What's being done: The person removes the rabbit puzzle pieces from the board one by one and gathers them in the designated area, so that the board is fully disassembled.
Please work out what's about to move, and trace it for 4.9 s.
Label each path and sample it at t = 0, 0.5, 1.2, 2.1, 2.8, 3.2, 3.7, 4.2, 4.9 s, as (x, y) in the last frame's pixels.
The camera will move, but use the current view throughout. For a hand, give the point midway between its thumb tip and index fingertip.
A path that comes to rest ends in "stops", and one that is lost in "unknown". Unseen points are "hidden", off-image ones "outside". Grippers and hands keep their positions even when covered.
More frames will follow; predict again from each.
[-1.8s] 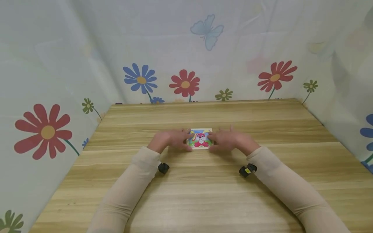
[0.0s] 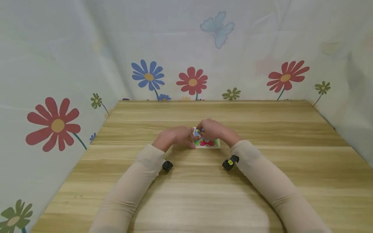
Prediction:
blue puzzle corner piece with yellow emblem: (197, 133) (197, 134) (198, 132) (222, 128) (226, 131) hidden hidden hidden hidden
right hand: (195, 132) (195, 136) (197, 131) (215, 124) (221, 127) (205, 128) (198, 132) (198, 131) (200, 130)

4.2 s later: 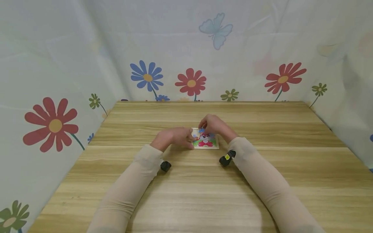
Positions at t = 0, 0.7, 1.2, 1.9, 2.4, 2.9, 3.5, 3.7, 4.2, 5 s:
blue puzzle edge piece with rabbit's red forehead: (203, 131) (204, 131) (222, 125) (232, 129) (232, 130) hidden hidden hidden hidden (234, 131)
blue puzzle corner piece with yellow patch: (212, 133) (212, 133) (212, 133) (212, 133) (212, 133) (212, 133) (211, 133) (211, 133) (212, 131) (246, 130)
right hand: (197, 131) (199, 130) (217, 123) (228, 128) (228, 128) (207, 130) (205, 133) (205, 133) (206, 130) (239, 126)

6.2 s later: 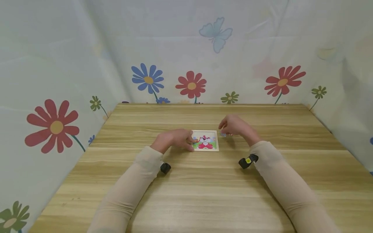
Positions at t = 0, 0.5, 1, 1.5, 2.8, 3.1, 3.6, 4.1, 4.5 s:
blue puzzle edge piece with rabbit's ear tip: (198, 140) (198, 140) (197, 139) (198, 138) (225, 141) stops
right hand: (216, 130) (196, 139) (196, 139) (198, 140) (221, 138) (221, 139) (221, 136) (200, 136) (199, 138)

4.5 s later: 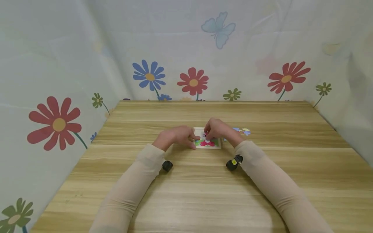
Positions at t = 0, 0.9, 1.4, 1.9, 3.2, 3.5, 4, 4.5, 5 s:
puzzle piece with rabbit's face: (206, 136) (219, 132) (240, 135) (238, 139) hidden hidden hidden (238, 139) (238, 139)
pale blue and white puzzle edge piece: (214, 138) (214, 138) (214, 138) (214, 138) (212, 136) (212, 136) (212, 136) (213, 135) (234, 128)
right hand: (201, 135) (215, 127) (235, 132) (232, 136) (207, 135) (208, 136) (208, 136) (210, 134) (229, 125)

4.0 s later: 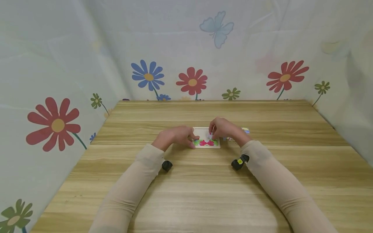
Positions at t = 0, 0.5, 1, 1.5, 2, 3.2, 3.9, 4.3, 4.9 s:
pale blue and white puzzle edge piece: (211, 135) (212, 135) (232, 127) (248, 140) stops
right hand: (207, 136) (209, 133) (228, 125) (242, 137) (241, 135) (197, 141) (197, 142) (196, 141) (196, 137)

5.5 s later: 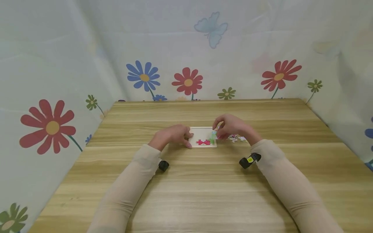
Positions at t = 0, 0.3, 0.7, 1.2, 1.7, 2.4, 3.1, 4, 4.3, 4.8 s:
green puzzle corner piece with small red tab: (214, 135) (223, 136) (224, 144) stops
red puzzle edge piece with rabbit's body: (202, 142) (202, 142) (202, 142) (202, 142) (202, 142) (201, 142) (202, 141) (233, 130) (235, 138) (235, 145)
right hand: (210, 133) (220, 134) (221, 141) (219, 143) (209, 137) (198, 141) (199, 139) (229, 128) (231, 137) (229, 143)

